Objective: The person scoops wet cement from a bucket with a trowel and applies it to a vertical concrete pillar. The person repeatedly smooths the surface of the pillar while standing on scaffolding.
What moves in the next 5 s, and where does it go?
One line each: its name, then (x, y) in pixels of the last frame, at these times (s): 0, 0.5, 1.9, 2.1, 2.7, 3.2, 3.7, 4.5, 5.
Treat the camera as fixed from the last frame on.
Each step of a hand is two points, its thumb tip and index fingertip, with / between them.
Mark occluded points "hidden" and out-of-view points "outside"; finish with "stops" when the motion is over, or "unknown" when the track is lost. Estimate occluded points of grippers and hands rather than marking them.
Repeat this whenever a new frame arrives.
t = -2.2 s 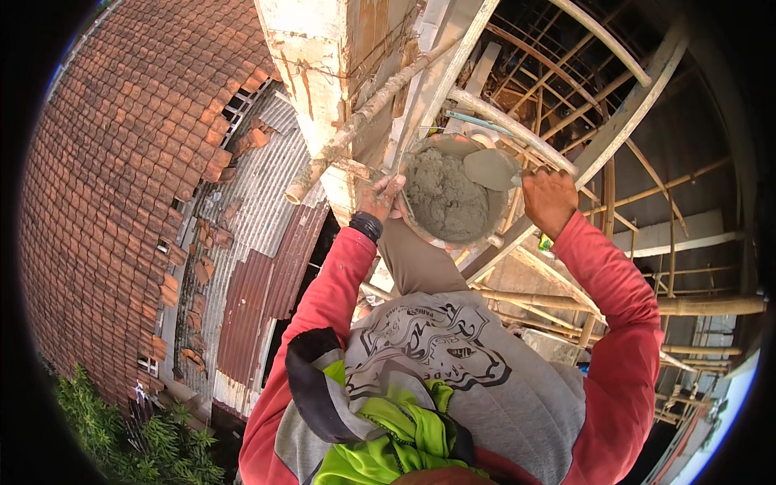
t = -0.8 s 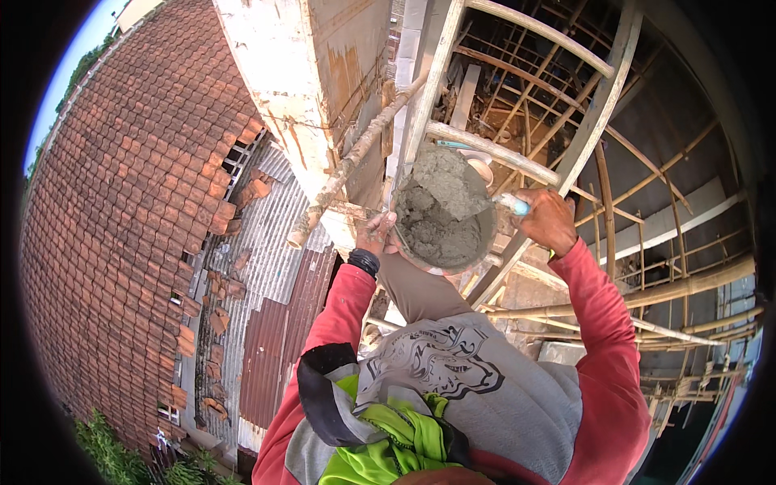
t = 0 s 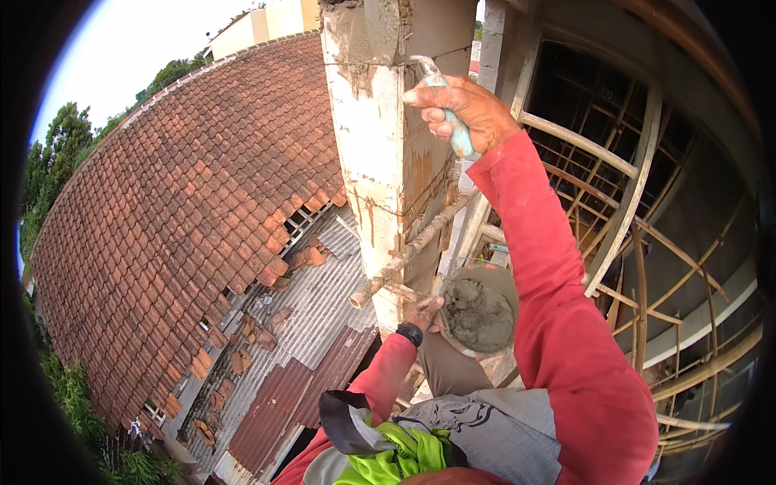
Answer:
trowel with light blue handle: (422, 68) (498, 315) (489, 325) (495, 330) (518, 295) (373, 249) (421, 51) (512, 320) (491, 330)
right hand: (410, 100)/(411, 100) (499, 343)/(509, 340) (498, 338)/(506, 342) (501, 344)/(508, 343) (543, 313)/(545, 299) (438, 234)/(443, 209) (422, 92)/(433, 90) (521, 328)/(521, 320) (501, 343)/(509, 342)

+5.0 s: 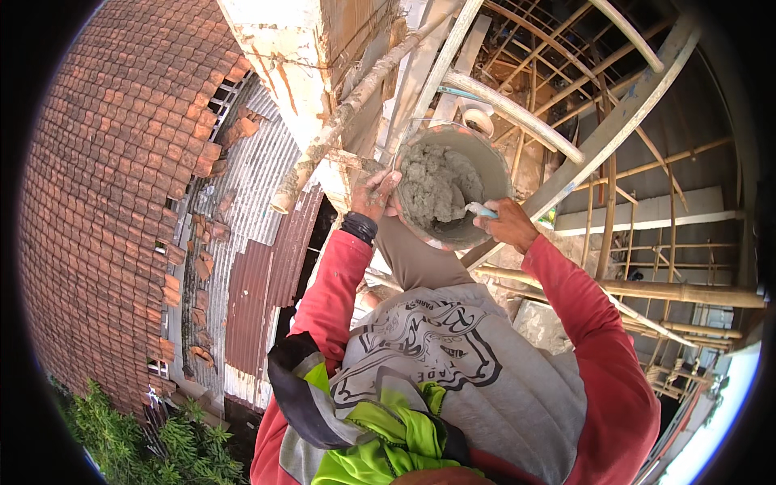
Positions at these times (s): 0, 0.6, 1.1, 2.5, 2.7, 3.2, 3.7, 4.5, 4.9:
trowel with light blue handle: (462, 205) (497, 185) (420, 133) (469, 164) (463, 203) (481, 205) (486, 163) hidden (502, 166)
right hand: (476, 223)/(484, 219) (521, 213)/(522, 192) (512, 154)/(514, 122) (484, 184)/(486, 184) (479, 206)/(483, 203) (495, 230)/(502, 219) (527, 198)/(527, 176) outside (516, 211)/(519, 205)

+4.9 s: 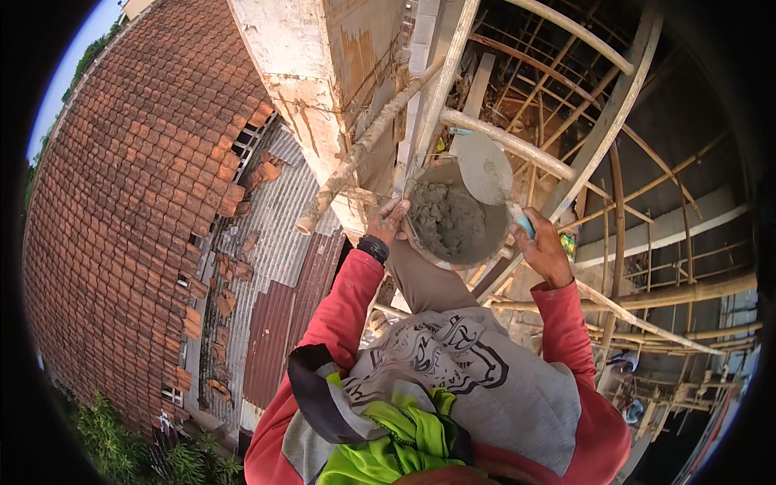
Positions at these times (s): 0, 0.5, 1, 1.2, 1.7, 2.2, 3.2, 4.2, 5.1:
round cement bucket with wire handle: (456, 215) (458, 208) (460, 209) (464, 208) (418, 216) (325, 325) (324, 309) (316, 313) (310, 315)
trowel with light blue handle: (497, 188) (447, 216) (483, 227) (502, 216) (488, 175) (356, 285) (299, 282) (340, 273) (300, 288)
left hand: (406, 201)/(404, 200) (410, 201)/(407, 196) (421, 209)/(413, 217) (428, 209)/(423, 210) (364, 258)/(366, 256) (320, 362)/(321, 363) (310, 354)/(307, 352) (309, 348)/(311, 348) (299, 352)/(300, 351)
right hand: (513, 227)/(516, 222) (469, 239)/(472, 236) (501, 247)/(508, 240) (514, 248)/(518, 245) (515, 218)/(518, 205) (382, 281)/(380, 266) (339, 246)/(324, 237) (370, 262)/(371, 247) (337, 279)/(331, 264)

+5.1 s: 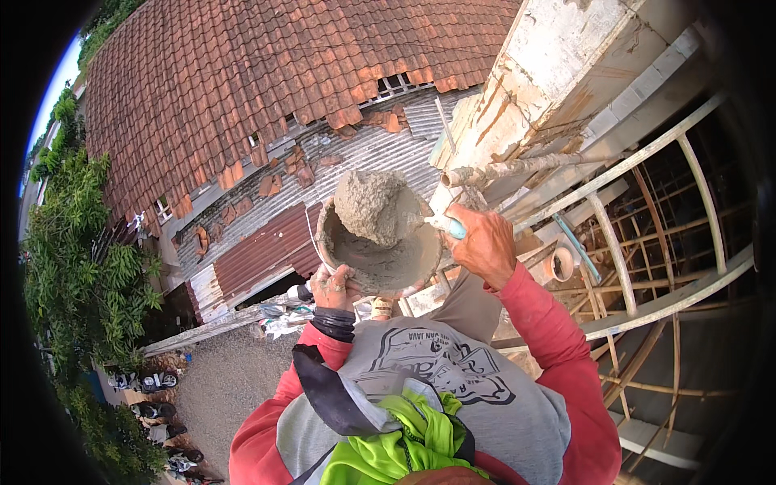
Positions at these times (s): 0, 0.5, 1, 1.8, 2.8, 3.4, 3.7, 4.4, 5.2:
round cement bucket with wire handle: (380, 245) (363, 235) (373, 240) (381, 237) (381, 229) (369, 229) (368, 239) (386, 240) (383, 233)
trowel with light blue handle: (410, 216) (467, 38) (461, 162) (404, 249) (414, 243) outside (569, 54) (392, 248) (402, 203)
right hand: (445, 235)/(452, 220) (532, 73)/(526, 57) (492, 203)/(490, 188) (429, 272)/(427, 255) (452, 253)/(454, 243) outside (576, 97)/(566, 89) (420, 277)/(419, 256) (418, 254)/(416, 225)

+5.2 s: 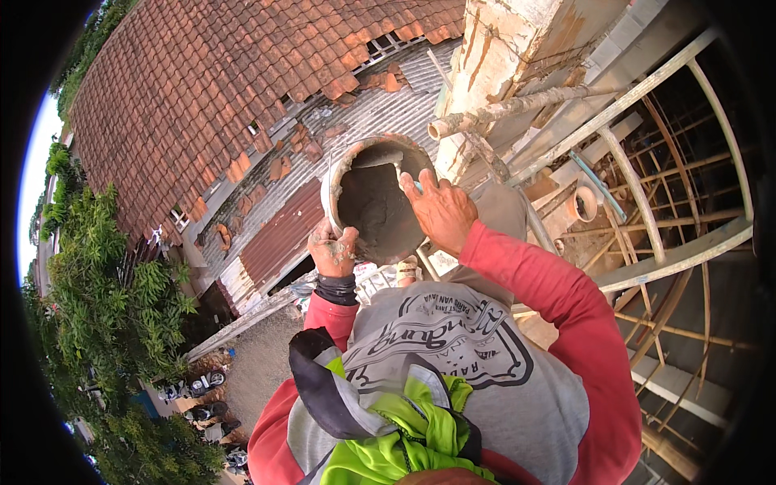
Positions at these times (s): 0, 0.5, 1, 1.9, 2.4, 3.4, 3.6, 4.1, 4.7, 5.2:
round cement bucket with wire handle: (380, 199) (377, 194) (390, 197) (355, 192) (372, 190) (383, 183) (374, 181) (380, 193) (334, 191) (349, 201)
trowel with light blue handle: (394, 165) (423, 189) (397, 211) hidden (414, 196) (388, 187) (393, 146) (394, 217) (364, 141) outside
left hand: (349, 228)/(345, 226) (349, 232)/(338, 208) (349, 233)/(347, 223) (328, 233)/(328, 231) (339, 231)/(338, 228) (350, 222)/(344, 211) (349, 223)/(333, 200) (352, 228)/(335, 210) (314, 228)/(313, 227) (329, 231)/(333, 232)
right hand: (420, 215)/(412, 185) (431, 203)/(429, 186) (426, 239)/(415, 214) unknown

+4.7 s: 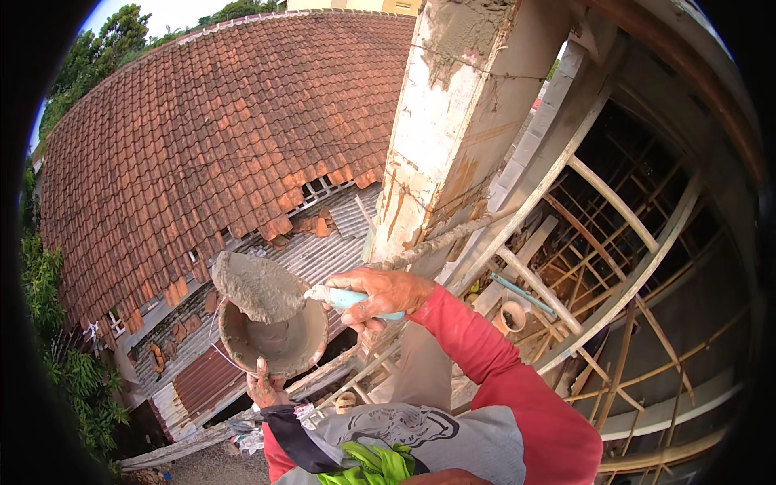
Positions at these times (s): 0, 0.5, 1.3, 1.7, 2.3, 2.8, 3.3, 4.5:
round cement bucket with wire handle: (274, 332) (286, 342) (298, 348) (296, 349) (300, 349) (307, 352) (305, 349) (288, 432)
trowel with light blue handle: (301, 293) (390, 88) (492, 24) (487, 5) outside (514, 4) (492, 112) (295, 351)
left hand: (258, 363)/(257, 363) (270, 368)/(273, 370) (280, 368)/(284, 370) (280, 370)/(284, 370) (282, 369)/(284, 369) (288, 372)/(289, 370) (287, 369)/(289, 372) (304, 454)/(306, 454)
right hand: (344, 317)/(331, 304) (423, 107)/(408, 108) (515, 36)/(523, 49) outside/(521, 12) outside outside/(490, 3) (504, 145)/(506, 142) (305, 351)/(306, 356)

